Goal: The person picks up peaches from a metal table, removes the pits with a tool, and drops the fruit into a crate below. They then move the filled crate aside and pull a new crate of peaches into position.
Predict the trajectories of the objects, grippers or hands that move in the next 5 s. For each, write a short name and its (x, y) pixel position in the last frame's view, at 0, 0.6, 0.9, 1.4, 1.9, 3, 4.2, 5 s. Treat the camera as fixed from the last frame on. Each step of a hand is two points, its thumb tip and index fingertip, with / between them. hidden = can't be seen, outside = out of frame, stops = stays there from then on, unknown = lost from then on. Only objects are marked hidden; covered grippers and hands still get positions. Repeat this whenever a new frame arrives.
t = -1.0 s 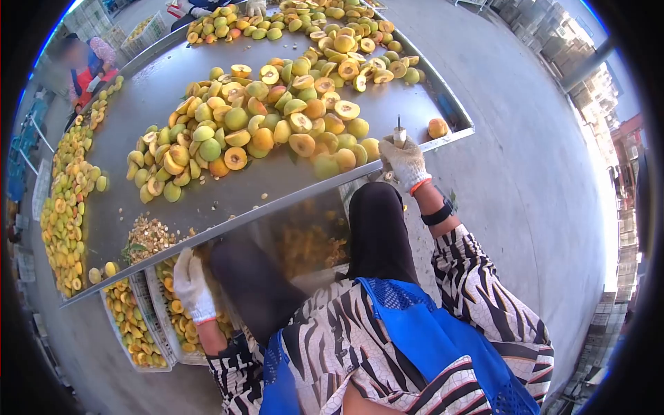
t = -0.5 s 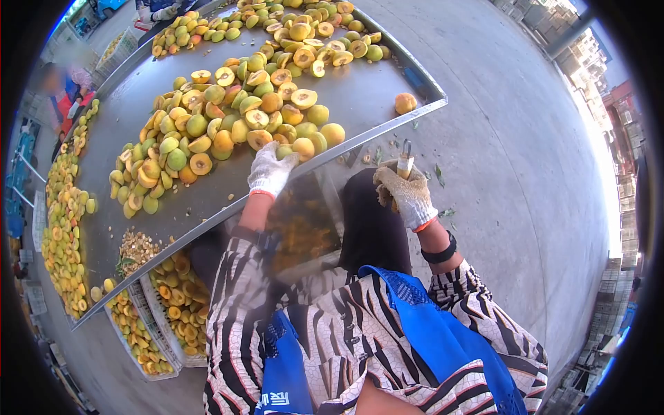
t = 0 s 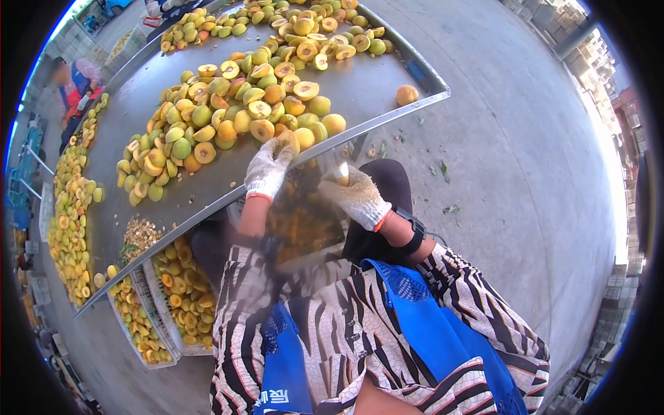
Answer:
yellow-green peach half: (287, 143) (294, 167) (260, 208) (257, 222) (261, 237) (274, 233) (274, 233) (269, 223)
metal pitting tool: (342, 171) (343, 177) (287, 204) (284, 220) (284, 229) (290, 238) (283, 240) (283, 236)
peach pit with attached flesh: hidden (294, 168) (261, 209) (256, 220) (264, 234) (276, 233) (274, 235) (274, 227)
left hand: (290, 151)/(273, 141) (292, 173)/(282, 153) (235, 194)/(253, 180) (228, 209)/(244, 193) (229, 218)/(247, 207) (246, 215)/(259, 208) (250, 214)/(269, 215) (243, 206)/(258, 207)
right hand: (323, 187)/(325, 184) (323, 192)/(327, 180) (270, 222)/(275, 200) (273, 236)/(276, 224) (298, 237)/(297, 226) (290, 255)/(291, 243) (285, 254)/(286, 246) (284, 249)/(290, 240)

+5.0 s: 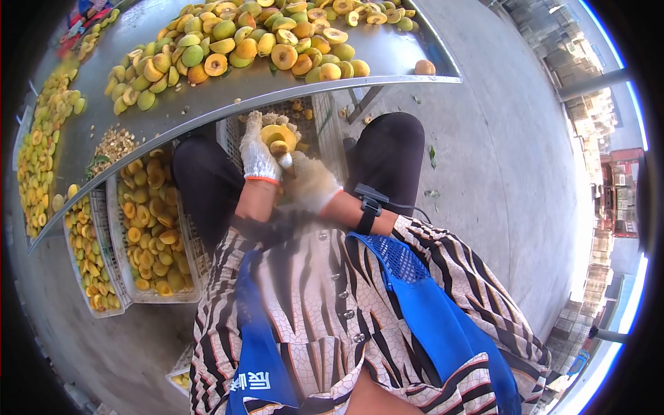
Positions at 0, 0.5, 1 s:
yellow-green peach half: (278, 138) (176, 181) hidden
metal pitting tool: (285, 161) (289, 166) (287, 144)
peach pit with attached flesh: (278, 148) (282, 158) (275, 133)
left hand: (253, 114)/(269, 119) (143, 172)/(158, 163) (181, 271)/(175, 270)
right hand: (283, 175)/(291, 167) (289, 178)/(293, 176) (282, 160)/(288, 151)

